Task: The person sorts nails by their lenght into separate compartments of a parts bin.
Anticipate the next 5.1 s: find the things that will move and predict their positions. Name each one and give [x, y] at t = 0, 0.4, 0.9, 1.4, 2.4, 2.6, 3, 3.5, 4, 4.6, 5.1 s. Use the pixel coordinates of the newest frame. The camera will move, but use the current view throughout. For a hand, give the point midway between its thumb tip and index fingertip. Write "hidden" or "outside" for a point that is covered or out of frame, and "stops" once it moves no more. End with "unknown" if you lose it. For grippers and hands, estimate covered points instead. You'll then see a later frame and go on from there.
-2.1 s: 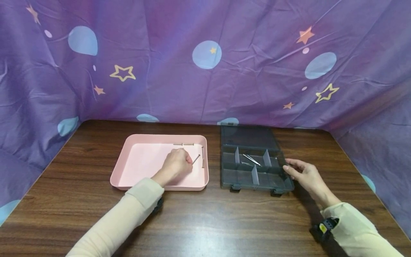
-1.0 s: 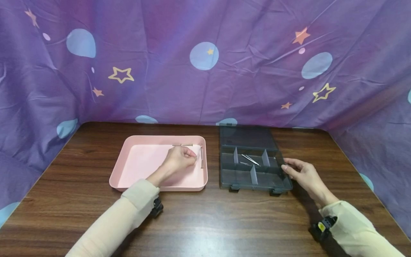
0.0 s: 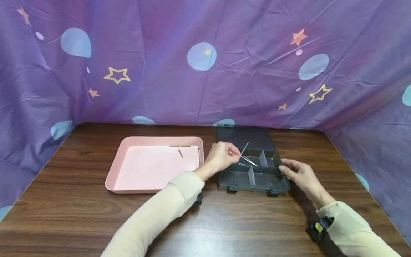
long silver nail: [244, 149] [248, 153] [251, 156] [251, 160] hidden hidden hidden hidden hidden hidden hidden
left hand: [244, 156] [247, 158] [248, 161] [248, 161] [221, 150] [211, 151] [204, 157] [205, 157] [203, 159] stops

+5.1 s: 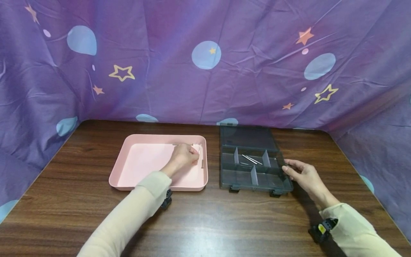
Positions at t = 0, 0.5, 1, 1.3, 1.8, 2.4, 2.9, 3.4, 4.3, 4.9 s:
long silver nail: [200, 149] [209, 143] [230, 145] [240, 147] [248, 150] [251, 154] [251, 159] hidden hidden hidden
left hand: [203, 157] [211, 151] [231, 152] [240, 153] [247, 156] [249, 158] [249, 160] [250, 160] [245, 158] [216, 156]

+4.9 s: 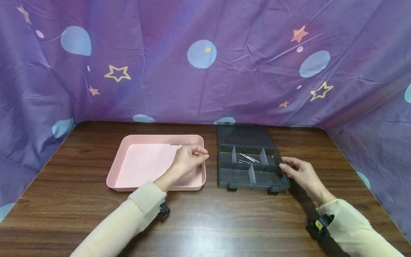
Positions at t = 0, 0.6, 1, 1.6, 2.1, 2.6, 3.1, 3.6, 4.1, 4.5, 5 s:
short brass nail: [200, 165] [200, 165] [200, 163] [200, 163] [200, 162] [200, 162] [201, 159] [215, 154] [238, 161] [244, 165] [247, 169]
left hand: [213, 155] [206, 163] [206, 165] [205, 166] [204, 166] [204, 166] [205, 162] [218, 159] [240, 164] [247, 168] [248, 170]

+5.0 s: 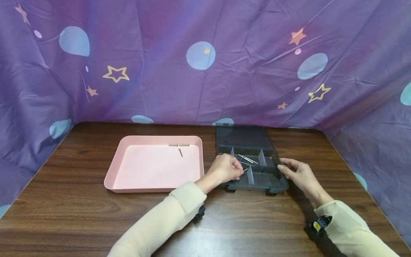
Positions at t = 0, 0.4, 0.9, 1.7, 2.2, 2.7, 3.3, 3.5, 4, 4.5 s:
left hand: [247, 171] [247, 170] [248, 170] [247, 168] [229, 161] [197, 148] [179, 145] stops

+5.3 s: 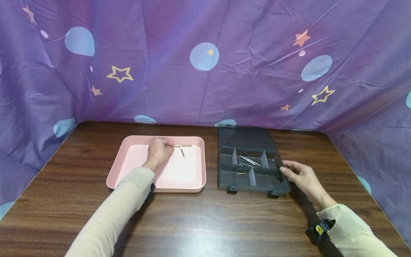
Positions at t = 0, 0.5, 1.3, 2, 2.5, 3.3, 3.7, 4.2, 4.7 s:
short brass nail: [176, 147] [176, 149] [176, 149] [184, 146] [211, 150] [243, 169] [246, 173] [247, 174] [231, 184]
left hand: [179, 147] [179, 148] [179, 151] [188, 149] [213, 153] [244, 168] [248, 172] stops

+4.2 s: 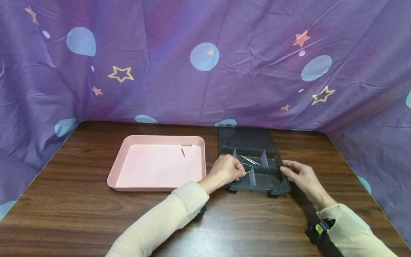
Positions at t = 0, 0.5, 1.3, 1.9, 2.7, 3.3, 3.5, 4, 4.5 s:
short brass nail: [247, 173] [231, 183] stops
left hand: [250, 172] [251, 172] [239, 165] [200, 151] [187, 148] [189, 149] stops

